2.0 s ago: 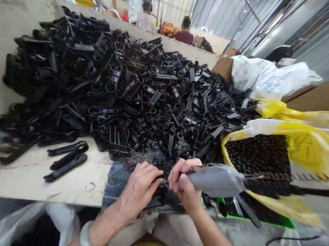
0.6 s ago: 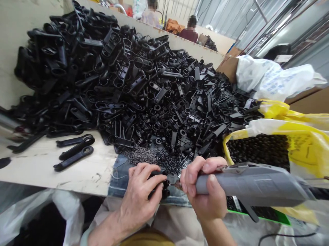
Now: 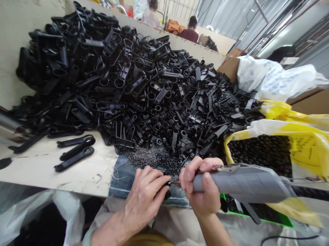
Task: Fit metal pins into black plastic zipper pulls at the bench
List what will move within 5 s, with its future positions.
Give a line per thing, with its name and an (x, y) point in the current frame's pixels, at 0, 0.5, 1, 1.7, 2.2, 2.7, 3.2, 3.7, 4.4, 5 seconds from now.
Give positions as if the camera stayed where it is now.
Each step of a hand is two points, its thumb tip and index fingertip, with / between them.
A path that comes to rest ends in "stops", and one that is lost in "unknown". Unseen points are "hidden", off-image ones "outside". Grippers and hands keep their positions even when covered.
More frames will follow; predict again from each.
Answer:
grey electric screwdriver: (239, 184) (238, 189) (258, 194) (292, 201) (296, 215) (274, 194) (280, 204) (292, 226) (280, 218) (262, 209)
black plastic pull assembly: (158, 183) (159, 184) (157, 186) (161, 183) (161, 184) (154, 176) (154, 176) (159, 173) stops
black plastic pull assembly: (164, 195) (164, 195) (164, 195) (164, 195) (164, 195) (164, 195) (164, 195) (163, 210) (162, 201) (163, 200)
left hand: (165, 184)/(172, 179) (169, 185)/(171, 185) (167, 181)/(165, 185) (168, 182)/(172, 180) (166, 179)/(171, 174) (161, 169)/(163, 163) (161, 163)/(160, 159) (161, 199)/(166, 196) (167, 195)/(171, 189) (160, 197)/(170, 191)
right hand: (206, 170)/(206, 172) (192, 176)/(198, 176) unknown

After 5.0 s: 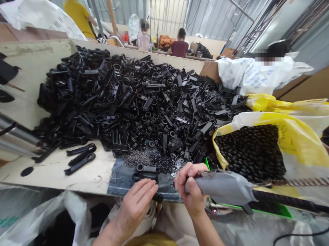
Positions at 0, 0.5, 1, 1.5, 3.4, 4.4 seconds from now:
grey electric screwdriver: (221, 188) (216, 184) (214, 182) (214, 182) (184, 162) hidden
black plastic pull assembly: (153, 194) (151, 186) (152, 185) (151, 185) (148, 184) (148, 187)
left hand: (150, 192)/(158, 186) (151, 184)/(156, 176) (157, 178)/(159, 177) (156, 179)/(157, 179) (157, 179)/(156, 182) (154, 178)/(154, 186)
right hand: (190, 176)/(192, 177) (186, 174)/(188, 174) (185, 173)/(187, 173) (184, 171)/(186, 172) (155, 160)/(163, 164) unknown

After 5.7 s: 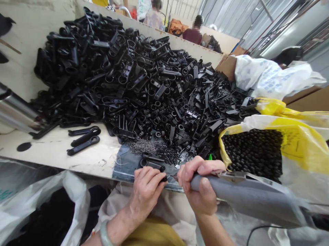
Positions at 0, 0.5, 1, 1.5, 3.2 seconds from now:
grey electric screwdriver: (247, 196) (233, 197) (223, 180) (201, 166) hidden
left hand: (165, 177)/(166, 175) (163, 179)/(167, 175) (165, 178)/(167, 177) (162, 176)/(164, 181) (16, 185)/(32, 171)
right hand: (205, 178)/(205, 175) (191, 183)/(192, 179) (183, 170)/(187, 172) (169, 167)/(175, 171) (121, 171)/(120, 163)

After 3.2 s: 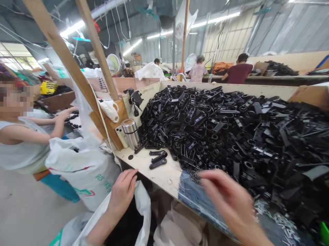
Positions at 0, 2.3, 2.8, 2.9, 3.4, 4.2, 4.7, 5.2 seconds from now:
black plastic ring-ended pull: (158, 164) hidden hidden hidden hidden (213, 204) stops
black plastic ring-ended pull: (159, 158) hidden hidden hidden hidden (211, 192) stops
black plastic ring-ended pull: (156, 153) (156, 153) (156, 153) (156, 153) (160, 155) (172, 172) stops
black plastic ring-ended pull: hidden hidden hidden hidden hidden (170, 160) (179, 172) (177, 172)
black plastic ring-ended pull: (140, 148) (138, 148) (139, 148) (139, 148) (141, 147) (141, 147) (143, 160) (174, 187)
left hand: (134, 177)/(138, 171) (138, 149)/(137, 144) (150, 149)/(147, 147) (150, 150)/(148, 150) (170, 162)/(167, 167) (136, 152)/(137, 151) (147, 168)/(144, 170) (178, 199)/(176, 203)

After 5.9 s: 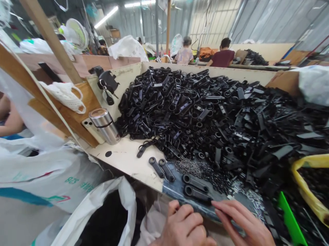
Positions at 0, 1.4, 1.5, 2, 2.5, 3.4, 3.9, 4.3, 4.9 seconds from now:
black plastic ring-ended pull: (198, 195) (198, 187) (198, 186) (195, 186) hidden hidden hidden hidden hidden
left hand: (216, 232)/(202, 232) (218, 213)/(214, 207) (215, 209)/(214, 204) (214, 208)/(212, 203) (214, 207)/(205, 180) (212, 200)/(214, 181) (212, 202)/(214, 180) (213, 202)/(213, 180) (211, 203)/(210, 183)
right hand: (220, 215)/(212, 206) (216, 189)/(206, 183) (217, 189)/(208, 183) (211, 184)/(203, 182) (216, 185)/(207, 184) (218, 159)/(210, 156) (194, 155)/(194, 156) (209, 164)/(203, 160) (218, 186)/(211, 188)

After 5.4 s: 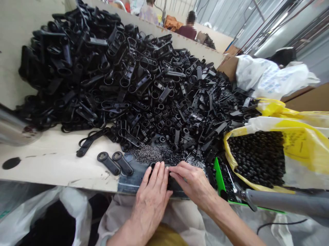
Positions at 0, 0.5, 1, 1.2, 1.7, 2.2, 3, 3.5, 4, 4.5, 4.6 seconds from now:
right hand: (172, 172)/(167, 172) (175, 148)/(171, 150) (170, 166)/(169, 170) (171, 166)/(168, 169) (176, 174)/(170, 172) (172, 173)/(172, 177) (161, 146)/(157, 144) (173, 180)/(168, 182) (170, 176)/(171, 186) (171, 173)/(169, 172) (169, 153)/(166, 151)

